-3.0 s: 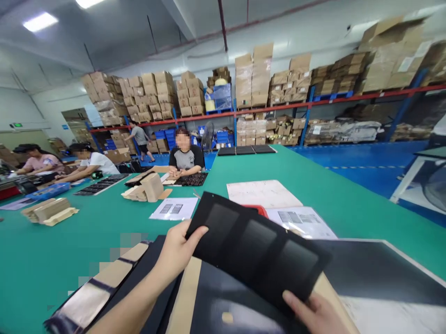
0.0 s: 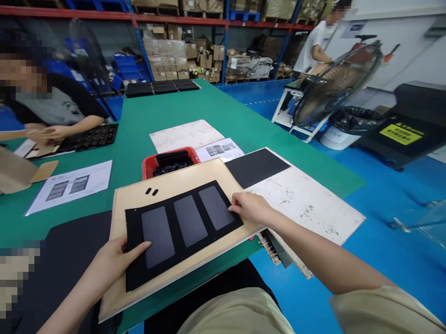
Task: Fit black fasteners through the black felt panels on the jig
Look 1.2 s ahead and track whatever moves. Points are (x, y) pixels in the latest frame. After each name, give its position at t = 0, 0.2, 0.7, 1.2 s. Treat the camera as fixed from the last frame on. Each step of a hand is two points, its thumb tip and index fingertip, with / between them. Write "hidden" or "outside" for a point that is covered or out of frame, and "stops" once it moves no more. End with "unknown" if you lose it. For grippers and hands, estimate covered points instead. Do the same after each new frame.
left hand: (151, 239)/(123, 253) (143, 244)/(126, 252) (135, 256)/(133, 249) (121, 238)/(123, 228)

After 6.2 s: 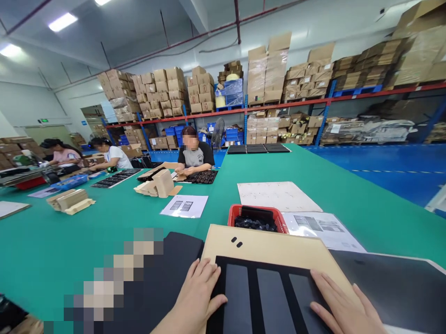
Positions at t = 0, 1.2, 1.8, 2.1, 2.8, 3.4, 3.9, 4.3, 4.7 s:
black felt panel with three windows: (273, 302) (274, 310) (281, 327) (281, 326) (287, 321) (293, 317) (277, 318) (278, 318) (276, 325)
small black oval fastener: (240, 244) (240, 244) (240, 244) (240, 244) (240, 244) (240, 244) (239, 244) (245, 230) (255, 272)
left hand: (224, 296)/(223, 269) (212, 266)/(211, 270) outside/(223, 316) outside (227, 265)/(221, 234) unknown
right hand: (317, 303)/(308, 274) (371, 274)/(359, 233) outside/(311, 328) outside/(309, 322) (349, 281)/(342, 270) (305, 278)/(307, 265) (243, 242)/(240, 243) (249, 229)/(249, 231) (258, 270)/(262, 267)

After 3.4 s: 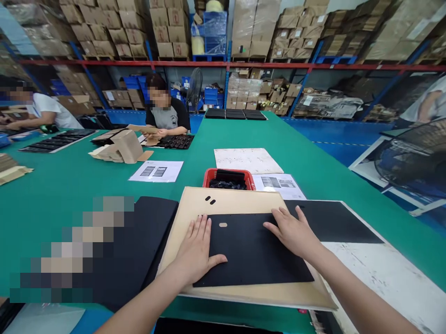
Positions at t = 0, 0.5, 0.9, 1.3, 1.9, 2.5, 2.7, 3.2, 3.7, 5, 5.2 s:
black felt panel with three windows: (251, 248) (239, 251) (240, 251) (238, 257) (244, 255) (241, 261) stops
small black oval fastener: (213, 201) (212, 202) (217, 189) (224, 222) (227, 226) (222, 233) (221, 235) stops
right hand: (264, 221)/(266, 212) (216, 200)/(213, 201) (222, 188)/(221, 189) (227, 220)/(231, 217) (232, 223)/(235, 230) (222, 229)/(226, 236) (222, 230)/(227, 237) stops

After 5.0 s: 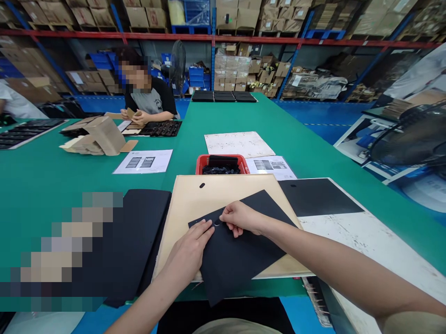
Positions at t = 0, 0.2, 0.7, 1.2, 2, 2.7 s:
black felt panel with three windows: (240, 243) (240, 243) (240, 244) (240, 243) (243, 242) (240, 219)
small black oval fastener: (217, 223) (218, 223) (218, 223) (219, 219) (217, 223) (218, 203)
left hand: (199, 240)/(215, 229) (198, 239)/(214, 229) (198, 239)/(215, 226) (198, 238)/(216, 222) (204, 239)/(221, 221) (208, 219)/(212, 205)
right hand: (221, 218)/(227, 223) (221, 219)/(227, 224) (221, 219)/(226, 224) (220, 217)/(224, 224) (240, 217)/(233, 215) (233, 214)/(223, 206)

